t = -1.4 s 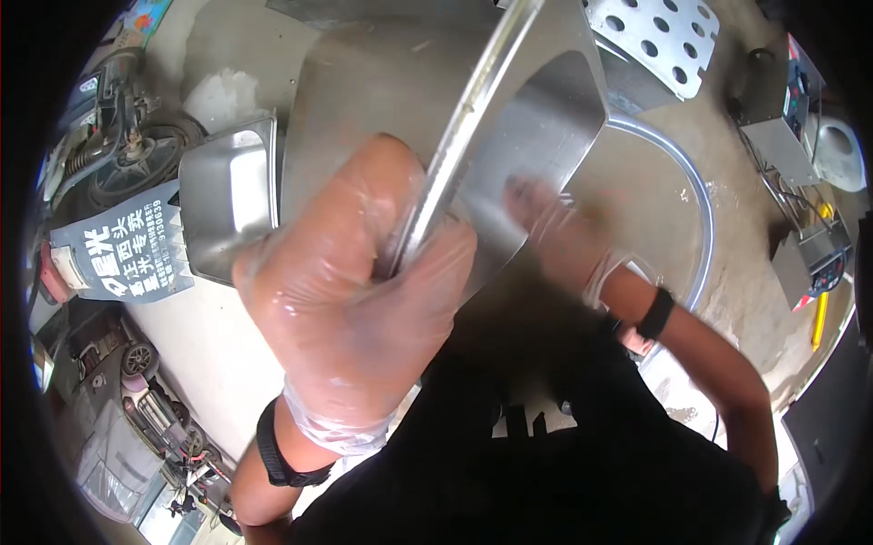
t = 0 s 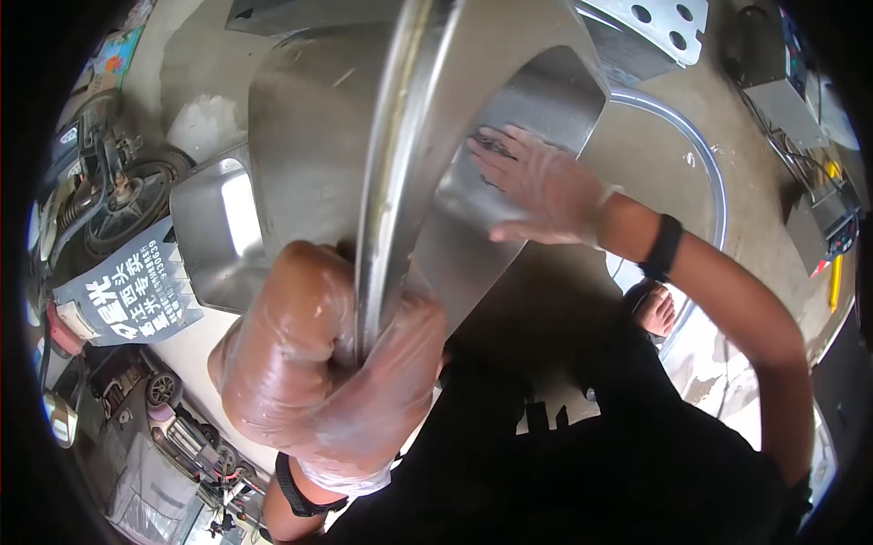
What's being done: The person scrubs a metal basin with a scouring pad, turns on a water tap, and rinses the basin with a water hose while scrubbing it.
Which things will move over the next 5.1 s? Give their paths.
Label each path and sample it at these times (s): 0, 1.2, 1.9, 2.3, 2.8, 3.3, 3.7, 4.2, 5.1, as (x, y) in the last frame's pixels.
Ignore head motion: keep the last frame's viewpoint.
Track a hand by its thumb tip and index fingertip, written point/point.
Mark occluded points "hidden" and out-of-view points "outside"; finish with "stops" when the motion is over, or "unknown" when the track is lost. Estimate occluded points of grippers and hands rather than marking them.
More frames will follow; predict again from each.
large stainless steel basin: (436, 170) (466, 158) (482, 150) (470, 167) (472, 170) (486, 165) (478, 167) (466, 178) (381, 170)
steel wool scouring pad: (494, 154) (563, 114) (567, 136) (588, 110) (585, 107) (569, 101) (536, 153) (477, 164) (520, 251)
left hand: (401, 284)/(389, 310) (421, 252)/(407, 282) (404, 246)/(376, 283) (347, 259)/(351, 289) (377, 270)/(359, 252) (400, 260)/(368, 306) (365, 264)/(345, 315) (352, 276)/(342, 307) (208, 208)/(211, 185)
right hand: (493, 238)/(481, 158) (555, 183)/(542, 113) (570, 176)/(547, 131) (606, 141)/(567, 108) (615, 137)/(569, 102) (587, 157)/(546, 114) (543, 169)/(518, 124) (497, 185)/(468, 150) (544, 255)/(538, 243)

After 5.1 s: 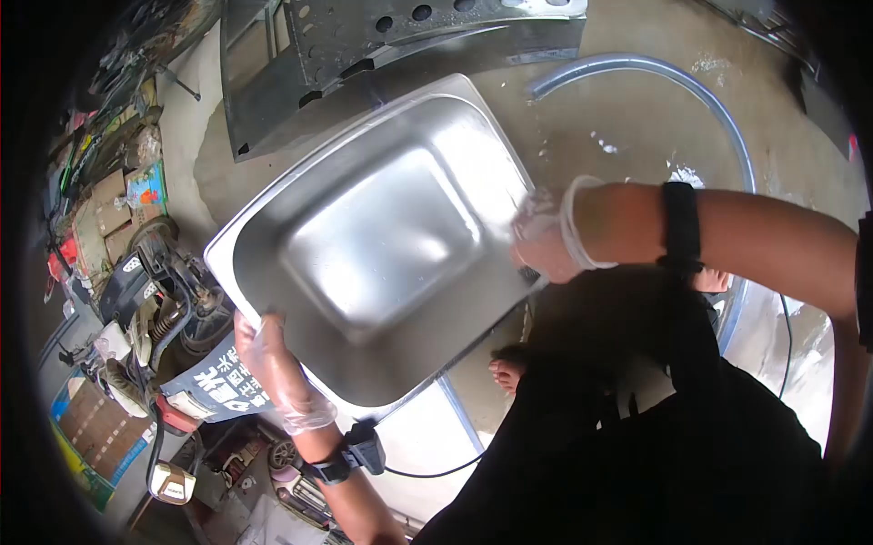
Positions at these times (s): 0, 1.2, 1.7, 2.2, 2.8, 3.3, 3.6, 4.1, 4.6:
large stainless steel basin: (379, 245) (398, 253) (387, 260) stops
steel wool scouring pad: (528, 262) (565, 245) (594, 181) stops
translucent blue water hose: (655, 67) (655, 67) (644, 68) (642, 106) (647, 107) (643, 102) (643, 106) (653, 133) (654, 190)
left hand: (272, 308)/(270, 292) (348, 385)/(342, 376) (316, 392)/(314, 380) (313, 386)/(308, 375) (310, 388)/(308, 375) (310, 386)/(313, 371) (310, 393)/(308, 377) (309, 397)/(302, 375) (317, 398)/(321, 380)
right hand: (554, 257)/(548, 247) (596, 274)/(560, 253) (628, 72)/(634, 50) (613, 113)/(608, 92) (629, 116)/(624, 94) (626, 110)/(623, 90) (629, 117)/(624, 95) (640, 147)/(633, 120) (653, 205)/(637, 177)

